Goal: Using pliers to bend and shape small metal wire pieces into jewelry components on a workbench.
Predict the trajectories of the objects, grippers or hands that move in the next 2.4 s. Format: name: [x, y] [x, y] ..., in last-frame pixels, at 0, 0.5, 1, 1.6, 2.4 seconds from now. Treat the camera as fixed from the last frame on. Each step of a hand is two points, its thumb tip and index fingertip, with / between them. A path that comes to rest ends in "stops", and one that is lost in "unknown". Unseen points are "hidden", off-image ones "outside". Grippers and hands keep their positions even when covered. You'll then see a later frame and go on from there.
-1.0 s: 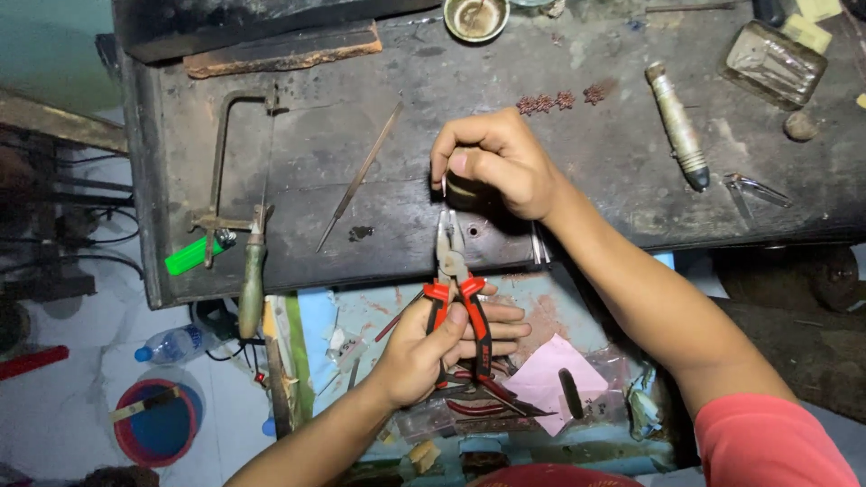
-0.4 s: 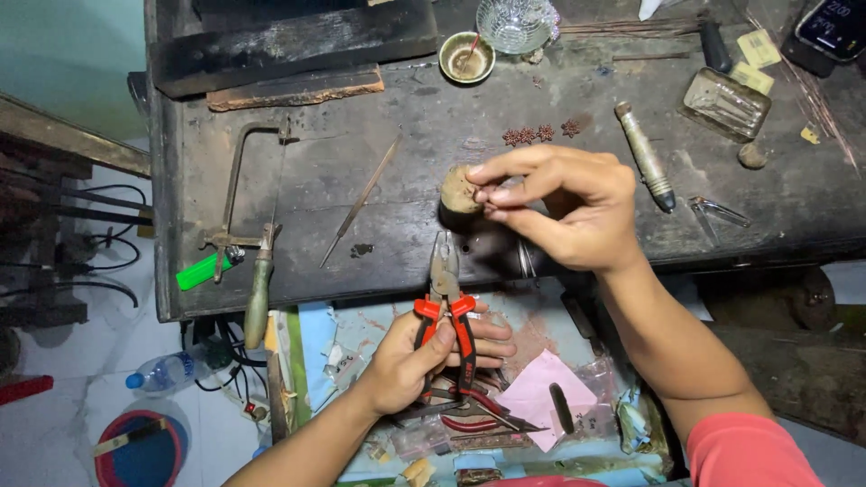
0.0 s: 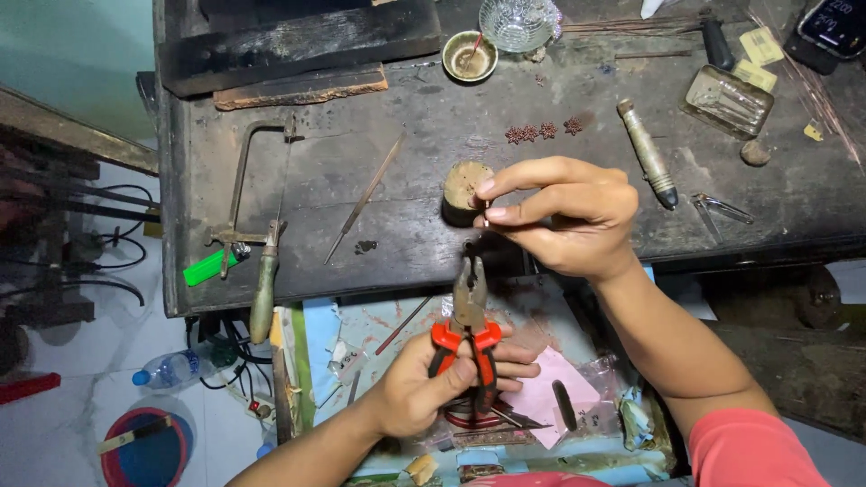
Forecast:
red and black pliers: [467, 329] [455, 323] [447, 286] [458, 290] [460, 290]
small copper ring: [487, 212] [491, 202] [502, 226] [512, 229] [517, 228]
left hand: [469, 369]/[510, 330] [462, 359]/[500, 319] [454, 315]/[484, 290] [462, 320]/[495, 294] [469, 317]/[497, 293]
right hand: [489, 214]/[498, 220] [473, 216]/[498, 177] [495, 248]/[497, 197] [512, 249]/[521, 201] [508, 243]/[524, 208]

